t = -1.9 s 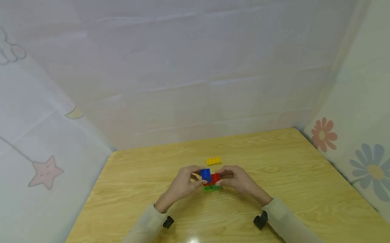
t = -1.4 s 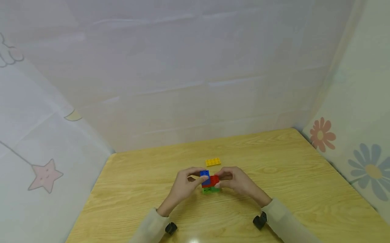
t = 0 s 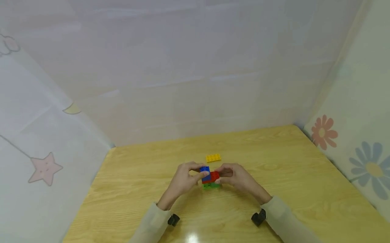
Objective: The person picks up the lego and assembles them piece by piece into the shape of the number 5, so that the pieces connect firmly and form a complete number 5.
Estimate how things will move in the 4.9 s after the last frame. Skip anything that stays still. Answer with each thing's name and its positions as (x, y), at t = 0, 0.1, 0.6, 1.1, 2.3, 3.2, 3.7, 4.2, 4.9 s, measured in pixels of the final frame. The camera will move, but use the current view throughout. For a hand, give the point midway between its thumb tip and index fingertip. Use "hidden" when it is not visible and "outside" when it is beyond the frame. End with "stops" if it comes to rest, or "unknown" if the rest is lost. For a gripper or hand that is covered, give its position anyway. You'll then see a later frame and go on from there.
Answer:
right hand: (210, 177) (209, 177) (209, 178) (210, 170) (210, 157) (210, 158) (210, 157) (210, 152) (210, 156)

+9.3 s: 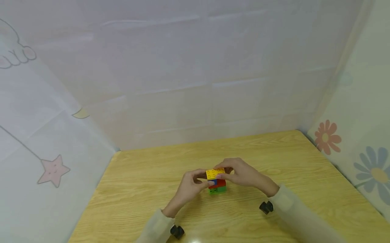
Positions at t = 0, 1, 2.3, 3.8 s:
right hand: (210, 174) (209, 174) (217, 182) (218, 182)

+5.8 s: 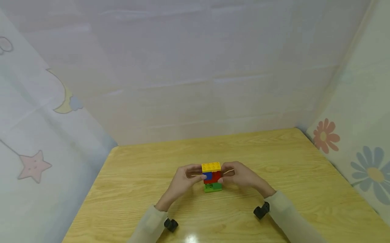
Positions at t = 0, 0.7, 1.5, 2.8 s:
yellow flat lego brick: (211, 167) (209, 158) (208, 154) (208, 159)
blue, red and green lego assembly: (213, 180) (211, 174) (211, 168) (210, 171)
left hand: (200, 171) (198, 163) (197, 160) (198, 167)
right hand: (214, 178) (212, 172) (211, 167) (210, 168)

